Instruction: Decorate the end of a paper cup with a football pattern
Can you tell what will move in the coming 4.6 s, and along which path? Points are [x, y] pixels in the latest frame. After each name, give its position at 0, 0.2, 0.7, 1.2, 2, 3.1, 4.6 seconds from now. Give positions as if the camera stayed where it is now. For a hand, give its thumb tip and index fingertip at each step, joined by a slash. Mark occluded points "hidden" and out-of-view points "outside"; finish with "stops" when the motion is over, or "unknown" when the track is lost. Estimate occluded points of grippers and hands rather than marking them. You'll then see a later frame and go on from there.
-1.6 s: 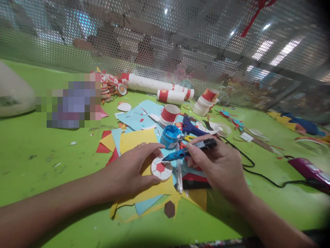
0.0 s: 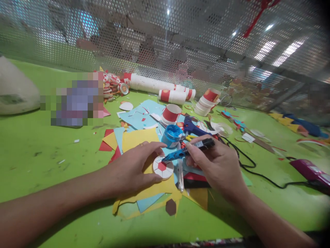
black marker with blue paint on its tip: [188, 151] [186, 151] [184, 153] [184, 151] [185, 151] [187, 151] [197, 147]
right hand: [187, 145]/[189, 151] [185, 146]/[186, 151] [183, 148]/[185, 152] [186, 146]/[188, 151] [184, 146]/[186, 151] [187, 144]/[189, 150] [199, 136]/[200, 145]

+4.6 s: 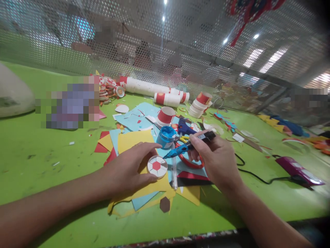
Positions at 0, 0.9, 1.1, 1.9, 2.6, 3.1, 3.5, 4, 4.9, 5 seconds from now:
black marker with blue paint on its tip: [189, 146] [185, 148] [187, 147] [179, 151] [178, 152] [177, 152] [177, 153] [182, 148] [179, 151] [178, 151]
left hand: [156, 175]/[160, 148] [156, 176]/[161, 141] [157, 176]/[162, 141] stops
right hand: [191, 136]/[191, 144] [187, 140]/[188, 146] [190, 138]/[190, 145] [181, 147]/[179, 149] [179, 149]/[177, 150] [178, 149]/[176, 150] [178, 149]/[176, 150] [184, 144]/[182, 149] [179, 147]/[178, 150] [179, 147]/[177, 149]

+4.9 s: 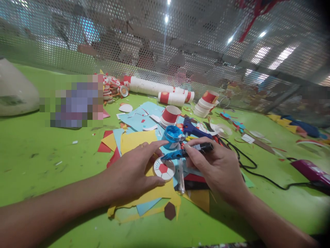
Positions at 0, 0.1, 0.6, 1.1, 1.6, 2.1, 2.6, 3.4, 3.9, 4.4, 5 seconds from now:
black marker with blue paint on its tip: [187, 152] [186, 152] [185, 155] [192, 152] [189, 152] [188, 152] [186, 153] [190, 153] [188, 153] [188, 154] [193, 153]
right hand: [187, 148]/[185, 151] [187, 148]/[185, 150] [184, 153]/[184, 153] [193, 145]/[193, 151] [191, 145]/[191, 150] [188, 147]/[187, 151] [186, 148]/[186, 151] [191, 146]/[191, 154] [187, 148]/[187, 152] [185, 151]/[186, 153] [193, 146]/[194, 153]

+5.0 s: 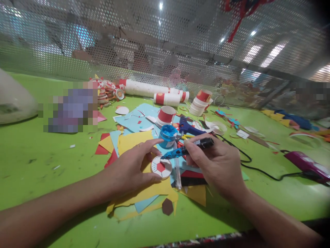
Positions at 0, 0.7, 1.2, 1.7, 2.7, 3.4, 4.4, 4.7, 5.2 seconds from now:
black marker with blue paint on its tip: [187, 149] [180, 153] [180, 153] [179, 153] [181, 152] [186, 149] [181, 150] [181, 148] [185, 151]
right hand: [186, 143]/[188, 149] [179, 149]/[179, 151] [179, 149]/[179, 151] [179, 148]/[180, 152] [179, 148]/[180, 151] [187, 141]/[188, 149] [180, 143]/[183, 152] [180, 141]/[188, 158] [186, 142]/[188, 153]

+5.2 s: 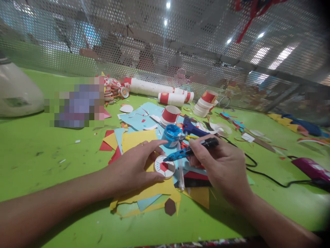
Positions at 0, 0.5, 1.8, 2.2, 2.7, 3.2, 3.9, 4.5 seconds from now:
black marker with blue paint on its tip: [190, 151] [186, 152] [198, 145] [188, 151] [187, 151] [194, 148] [218, 134] [209, 122]
right hand: [192, 141]/[194, 153] [186, 144]/[186, 152] [196, 136]/[197, 150] [188, 143]/[190, 153] [186, 145]/[187, 152] [194, 140]/[196, 151] [231, 122]/[220, 127] [214, 119]/[208, 120]

